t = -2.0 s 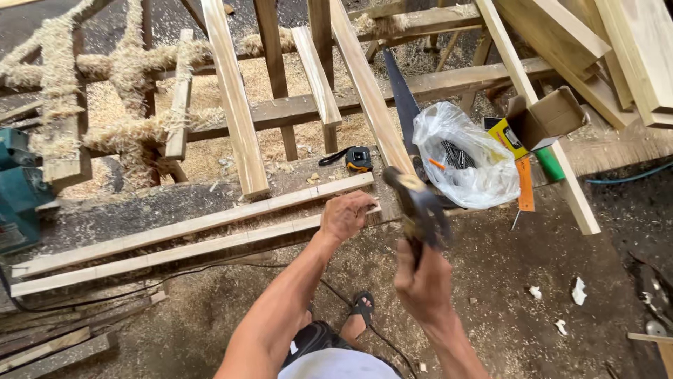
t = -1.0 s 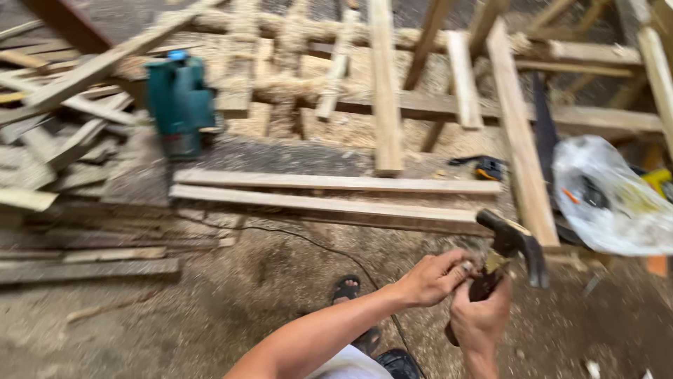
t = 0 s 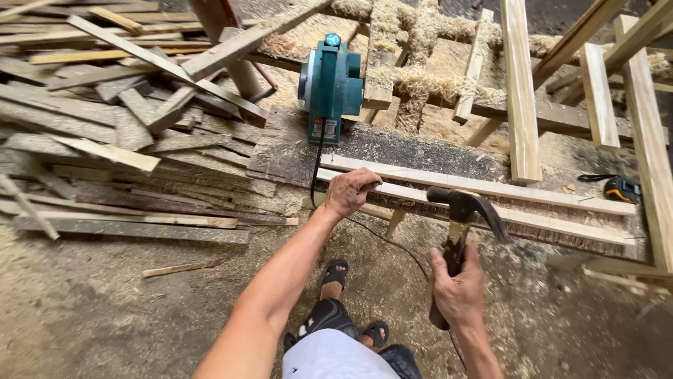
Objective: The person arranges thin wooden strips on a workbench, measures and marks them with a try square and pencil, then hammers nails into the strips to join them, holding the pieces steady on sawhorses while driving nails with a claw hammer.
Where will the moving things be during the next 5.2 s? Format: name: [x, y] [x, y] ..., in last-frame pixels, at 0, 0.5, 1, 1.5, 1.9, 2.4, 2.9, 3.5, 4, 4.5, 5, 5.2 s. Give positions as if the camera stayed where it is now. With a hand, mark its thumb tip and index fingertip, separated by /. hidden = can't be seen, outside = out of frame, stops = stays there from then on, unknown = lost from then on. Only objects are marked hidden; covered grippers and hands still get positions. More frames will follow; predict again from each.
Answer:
claw hammer: [455, 240] [415, 207] [397, 203] [409, 203] [407, 211] [395, 201] [412, 213] [606, 272] outside outside outside outside
thin pale wooden strip: [478, 214] [467, 208] [469, 208] [470, 209] [468, 209] [467, 208] [441, 210] stops
left hand: [377, 183]/[380, 183] [378, 184]/[384, 184] [375, 186]/[380, 187] [374, 187]/[380, 187] [375, 191]/[379, 187] [367, 191]/[378, 167] [371, 194]/[376, 158] [475, 192]/[484, 204] outside outside outside outside
right hand: [435, 253]/[443, 253] [403, 220]/[407, 204] [395, 219]/[396, 208] [399, 216]/[408, 207] [399, 221]/[402, 214] [393, 215]/[397, 208] [404, 225]/[404, 219] [584, 271]/[575, 276] outside outside outside outside

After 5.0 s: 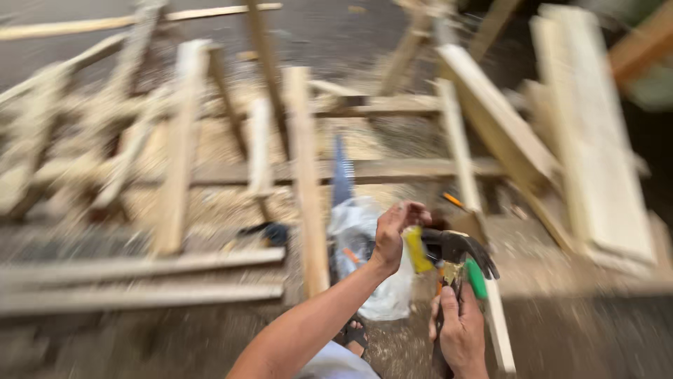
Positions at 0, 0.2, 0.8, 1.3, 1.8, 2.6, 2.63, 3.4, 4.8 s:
claw hammer: [450, 284] [396, 271] [350, 231] [351, 244] stops
thin pale wooden strip: [137, 299] [137, 299] [137, 299] [137, 299] [137, 299] [137, 299] [137, 299] [156, 290] outside
wide wooden plank: [181, 147] [181, 147] [181, 147] [181, 147] [180, 145] [124, 134] [116, 141] outside outside
left hand: [402, 206]/[421, 209] [334, 225]/[342, 222] [242, 255]/[244, 249] [165, 257]/[171, 251] [123, 256]/[122, 242] [53, 220]/[72, 217] [44, 213]/[62, 206] outside outside
right hand: [445, 291]/[437, 288] [381, 271]/[389, 260] [354, 240]/[364, 233] [297, 228]/[305, 211] [192, 213]/[215, 198] [138, 242]/[174, 224] [128, 250]/[164, 231] [122, 269]/[131, 256] outside

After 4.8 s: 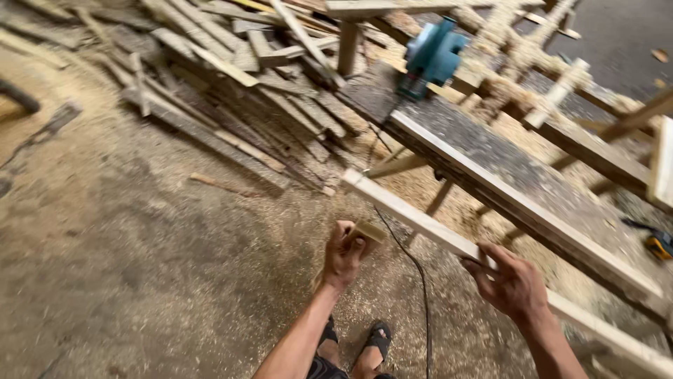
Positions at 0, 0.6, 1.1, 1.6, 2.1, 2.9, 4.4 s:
thin pale wooden strip: [505, 274] [489, 288] [491, 291] [432, 289] [472, 312] outside outside
wide wooden plank: [360, 240] [365, 263] [369, 270] [339, 294] [391, 328] [485, 353] [505, 356]
left hand: [366, 234]/[362, 229] [348, 255]/[350, 245] [363, 262]/[370, 257] [336, 290]/[339, 278] [358, 297]/[354, 288] [474, 344]/[465, 322] [518, 326]/[510, 320]
right hand: [467, 263]/[476, 252] [465, 293]/[479, 285] [460, 295]/[472, 290] [413, 302]/[422, 291] [459, 328]/[462, 309] outside outside

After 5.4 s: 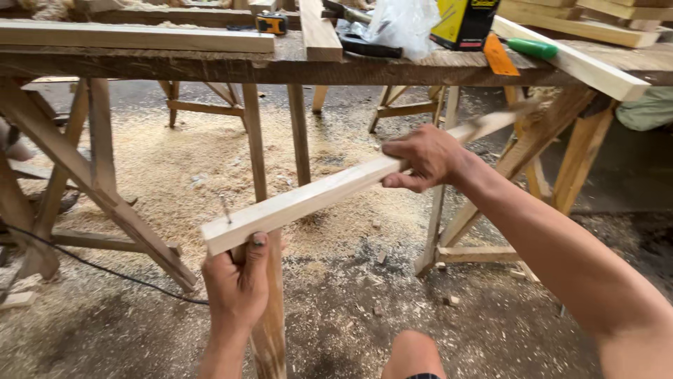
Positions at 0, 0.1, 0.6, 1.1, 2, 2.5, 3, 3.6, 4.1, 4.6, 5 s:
thin pale wooden strip: [384, 166] [388, 163] [376, 167] [359, 175] [386, 163] [361, 169] [359, 161] [355, 154] [381, 153] [383, 157] [375, 165]
wide wooden plank: [267, 311] [268, 310] [252, 329] [236, 335] [272, 312] [261, 324] [262, 314] [274, 286] [271, 300] [268, 318] [257, 335]
steel nail: [226, 211] [234, 209] [273, 185] hidden hidden [286, 170] [284, 153] [279, 146] [278, 156] [277, 166] [276, 174]
left hand: [257, 238]/[262, 235] [257, 239]/[264, 237] [268, 230]/[266, 212] [246, 238]/[251, 227] [270, 222]/[259, 212] [274, 223]/[270, 209] [273, 212]/[270, 196] [270, 204]/[270, 192] [270, 206]/[267, 198] [273, 220]/[271, 210] [272, 217]/[272, 208]
right hand: [387, 184]/[407, 168] [393, 185]/[410, 168] [368, 185]/[362, 161] [306, 207]/[309, 177] [338, 196]/[341, 164] [346, 183]/[347, 160] [346, 177]/[351, 145] [343, 171]/[347, 141] [329, 187]/[332, 155] [327, 193]/[329, 164] [338, 190]/[340, 162]

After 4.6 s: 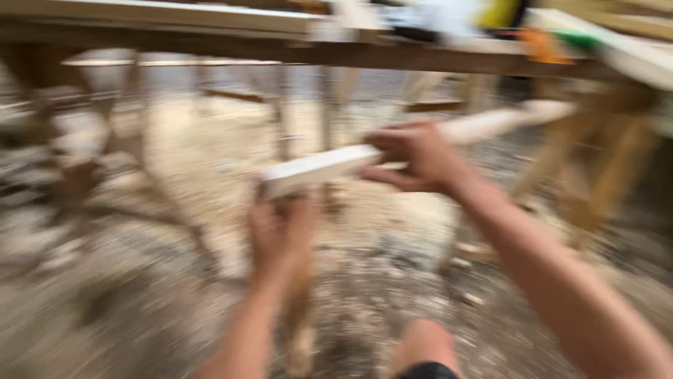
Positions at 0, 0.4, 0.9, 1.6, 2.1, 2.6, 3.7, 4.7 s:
claw hammer: hidden [393, 0] [393, 0] [393, 0] [393, 0] [393, 0] hidden outside
thin pale wooden strip: [421, 141] [412, 148] [419, 146] [425, 148] [434, 144] [438, 144] [424, 141] [429, 139]
wide wooden plank: [299, 290] [289, 304] [295, 300] [297, 310] [296, 303] [302, 273] [297, 279] [298, 270]
steel nail: [314, 144] [313, 152] [310, 154] [310, 158] [297, 164] [283, 169] [281, 164] hidden
left hand: [307, 197]/[306, 187] [312, 191]/[308, 185] [314, 192]/[309, 186] [315, 199]/[311, 186] [314, 197]/[310, 193] [298, 198]/[292, 200] [294, 196]/[287, 190] [303, 191]/[306, 187]
right hand: [362, 174]/[365, 146] [371, 172]/[374, 146] [367, 176]/[369, 148] [366, 180]/[371, 152] [359, 183]/[362, 152] [448, 88]/[434, 81] [392, 3]/outside outside

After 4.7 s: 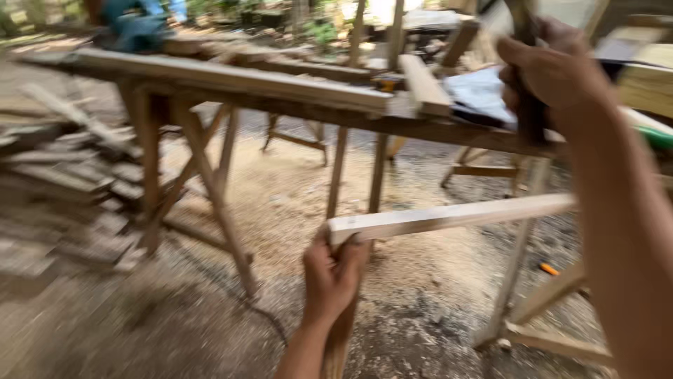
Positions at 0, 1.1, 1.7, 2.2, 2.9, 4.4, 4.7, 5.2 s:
claw hammer: [526, 63] hidden hidden hidden [449, 126] [423, 186] [413, 190] [439, 183]
thin pale wooden strip: [484, 212] [475, 218] [471, 217] [474, 217] [469, 220] [495, 217] stops
wide wooden plank: [343, 316] [339, 335] [341, 327] stops
right hand: [503, 57]/[507, 69] [478, 78]/[479, 84] [473, 96]/[474, 87] [470, 140]/[469, 126] [467, 161]/[463, 142] [395, 196]/[362, 170] [392, 199]/[344, 186] [409, 195]/[366, 172]

